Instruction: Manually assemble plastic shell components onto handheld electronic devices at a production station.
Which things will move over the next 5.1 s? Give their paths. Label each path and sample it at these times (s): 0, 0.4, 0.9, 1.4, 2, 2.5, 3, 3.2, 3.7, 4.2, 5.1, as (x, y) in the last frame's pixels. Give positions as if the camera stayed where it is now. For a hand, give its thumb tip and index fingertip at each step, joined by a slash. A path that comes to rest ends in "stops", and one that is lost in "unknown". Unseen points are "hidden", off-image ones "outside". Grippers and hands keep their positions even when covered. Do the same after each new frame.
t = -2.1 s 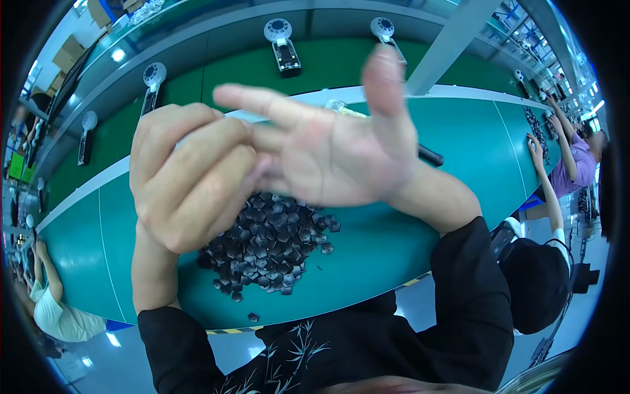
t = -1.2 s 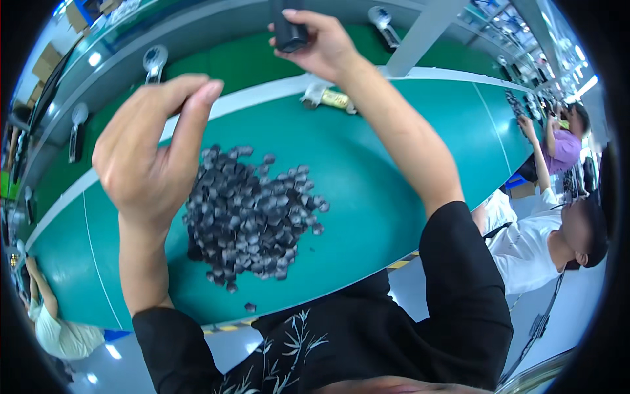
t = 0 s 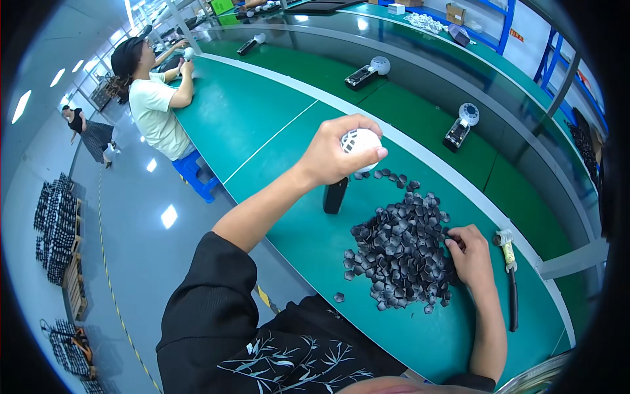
handheld fan with white ball head: (349, 167) (331, 167) (328, 147) (314, 141) (365, 212) (351, 213) (346, 218) (358, 221) (355, 221) (325, 176) (291, 152)
black pentagon shell piece: hidden hidden hidden (419, 212) (395, 191) (368, 203) (370, 201) (381, 207) (363, 184) (343, 162) (306, 135)
left hand: (381, 157)/(379, 139) (351, 155)/(348, 132) (346, 135)/(338, 111) (312, 99)/(333, 117) (386, 164)/(402, 182) (376, 160)/(390, 179) (374, 170)/(386, 196) (379, 169)/(394, 200) (383, 212)/(392, 168) (340, 136)/(368, 142) (309, 105)/(323, 130)
right hand: (452, 246)/(452, 233) (446, 244)/(444, 233) (436, 226)/(436, 222) (423, 211)/(424, 207) (393, 199)/(400, 189) (367, 214)/(375, 203) (372, 211)/(387, 184) (386, 213)/(402, 179) (368, 221)/(389, 174) (370, 181)/(381, 156) (348, 179)/(347, 171)

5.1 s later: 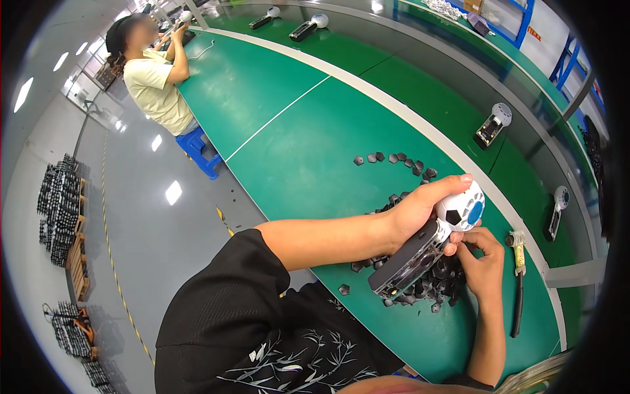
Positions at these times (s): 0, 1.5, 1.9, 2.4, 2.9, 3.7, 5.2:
handheld fan with white ball head: (433, 236) (434, 260) (433, 268) (439, 263) (432, 263) (401, 201) (407, 197)
black pentagon shell piece: (453, 217) (446, 257) hidden hidden hidden hidden hidden
black pentagon shell piece: hidden (462, 236) (467, 254) hidden hidden hidden hidden
left hand: (462, 178)/(473, 217) (452, 214)/(463, 200) (462, 231)/(464, 198) (461, 283)/(479, 236) (462, 262)/(478, 229) (380, 123)/(444, 136) (422, 229)/(429, 175)
right hand: (459, 245)/(459, 236) (466, 246)/(470, 226) (467, 252)/(462, 222) (459, 274)/(463, 226) (473, 252)/(467, 225) (437, 232)/(436, 229) (422, 205)/(421, 165)

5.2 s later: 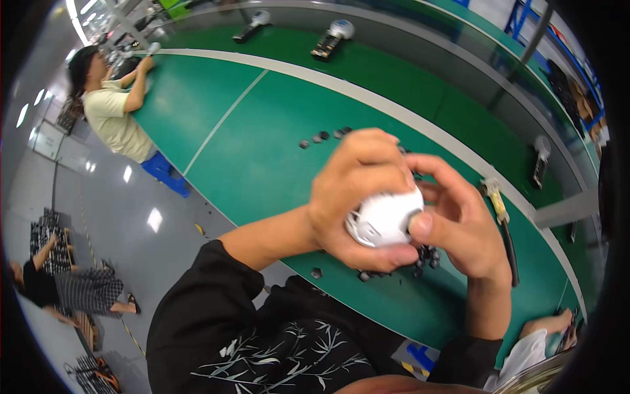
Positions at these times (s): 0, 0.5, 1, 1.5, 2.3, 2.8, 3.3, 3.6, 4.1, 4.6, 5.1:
handheld fan with white ball head: (384, 217) (383, 237) (395, 198) (384, 122) (367, 107) (372, 107) (370, 106) (377, 105) (380, 114) (380, 127) (376, 138)
black pentagon shell piece: (413, 222) (408, 250) (397, 196) (388, 161) (374, 162) (375, 169) hidden hidden hidden hidden hidden
black pentagon shell piece: hidden hidden hidden hidden hidden (403, 173) (426, 159) (449, 155) (412, 163) (387, 173) (393, 164)
left hand: (409, 252)/(412, 186) (402, 273)/(418, 217) (422, 244)/(434, 163) (375, 115)/(400, 133) (359, 110)/(388, 122) (362, 115)/(394, 127) (370, 117)/(390, 126) (367, 109)/(397, 128) (375, 122)/(395, 128) (372, 123)/(390, 141) (375, 127)/(390, 150)
right hand: (406, 228)/(397, 167) (393, 257)/(380, 198) (390, 224)/(398, 160) (422, 188)/(424, 157) (393, 194)/(396, 189) (409, 182)/(401, 162) (425, 172)/(423, 151) (442, 166)/(446, 152) (418, 172)/(418, 149) (385, 181)/(389, 167) (393, 168)/(400, 165)

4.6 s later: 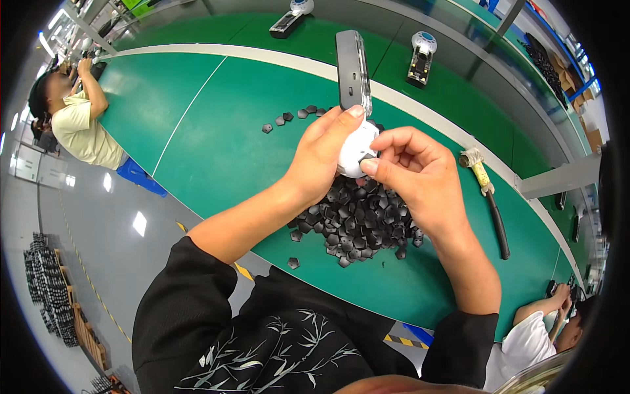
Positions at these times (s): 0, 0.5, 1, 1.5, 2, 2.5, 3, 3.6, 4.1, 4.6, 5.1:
handheld fan with white ball head: (356, 110) (353, 122) (359, 122) (364, 118) (350, 102) (302, 87) (306, 84) (325, 92) (350, 104) (351, 106) (356, 105)
black pentagon shell piece: (366, 161) (373, 150) (364, 151) (348, 138) (334, 126) (321, 116) (332, 137) (333, 156) hidden hidden hidden
black pentagon shell piece: hidden hidden hidden hidden hidden hidden hidden (353, 137) (351, 154) (349, 137) (348, 123)
left hand: (347, 107)/(368, 125) (350, 111)/(369, 134) (356, 116)/(371, 134) (359, 126)/(374, 128) (373, 153)/(366, 100) (313, 91)/(345, 90) (315, 90)/(351, 101) (305, 95)/(344, 112) (331, 126)/(358, 124) (312, 121)/(353, 124) (303, 94)/(345, 105)
right hand: (365, 170)/(368, 154) (373, 154)/(380, 151) (370, 157)/(380, 148) (362, 161)/(372, 136) (355, 168)/(366, 109) (375, 158)/(376, 148) (373, 163)/(375, 159) (360, 146)/(356, 124) (353, 160)/(357, 147) (334, 158)/(334, 137) (325, 143)/(323, 122)

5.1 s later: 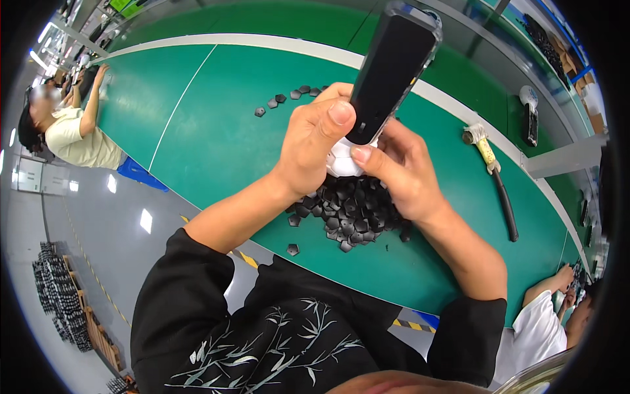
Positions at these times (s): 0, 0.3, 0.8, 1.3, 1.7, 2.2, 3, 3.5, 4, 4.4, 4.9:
handheld fan with white ball head: (379, 98) (355, 89) (40, 95) (436, 42) outside stops
handheld fan with white ball head: outside outside outside outside outside (432, 29) (384, 144) (352, 109) (352, 99) (353, 100) (377, 119)
black pentagon shell piece: hidden hidden hidden hidden hidden hidden hidden hidden (367, 147) (350, 142) (349, 140)
left hand: (332, 98)/(377, 107) (349, 89)/(373, 115) (330, 89)/(376, 91) (354, 97)/(393, 110) (371, 113)/(403, 125) (384, 124)/(408, 141) (375, 141)/(399, 170) (335, 106)/(382, 134) (342, 122)/(370, 118) (324, 98)/(368, 105) (331, 110)/(376, 111)
right hand: (356, 155)/(351, 127) (384, 109)/(362, 119) (465, 69)/(441, 74) (498, 80)/(482, 79) (449, 68)/(461, 56) (454, 58)/(463, 59) (440, 101)/(431, 69) (384, 161)/(382, 152) (372, 152)/(382, 155) (357, 148)/(362, 139) (349, 164)/(348, 149)

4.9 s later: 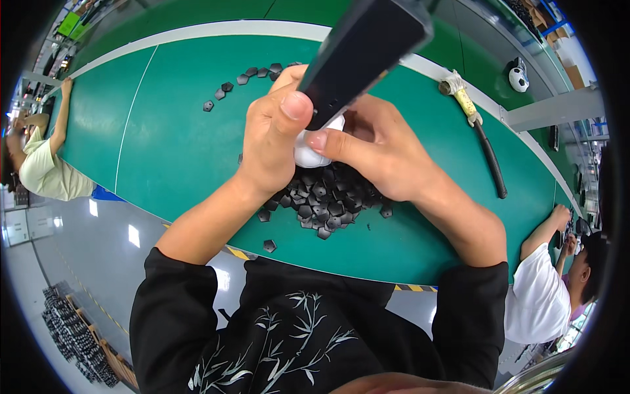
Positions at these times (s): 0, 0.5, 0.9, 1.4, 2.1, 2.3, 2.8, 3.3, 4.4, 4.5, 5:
handheld fan with white ball head: (340, 89) (296, 85) (302, 77) (306, 76) (319, 89) (314, 88) (316, 92) (313, 85) (324, 81) (324, 81) (322, 90)
black pentagon shell piece: hidden hidden hidden (349, 102) (318, 121) (311, 116) (319, 106) (329, 96) (319, 67) stops
black pentagon shell piece: hidden hidden hidden hidden hidden hidden hidden hidden (348, 113) (344, 114) (327, 107)
left hand: (274, 77)/(334, 73) (234, 61)/(321, 52) (293, 57)/(322, 63) (291, 61)/(324, 70) (311, 83)/(328, 85) (306, 84)/(323, 84) (308, 95)/(313, 51) (310, 93)/(305, 50) (298, 87)/(319, 45) (297, 88)/(319, 46) (303, 85)/(319, 54)
right hand: (311, 139)/(308, 122) (347, 106)/(342, 100) (369, 131)/(367, 122) (355, 119)/(345, 109) (320, 126)/(323, 98) (315, 123)/(323, 101) (311, 131)/(304, 105) (336, 100)/(323, 100) (355, 118)/(361, 109) (352, 123)/(357, 111) (326, 123)/(347, 91)

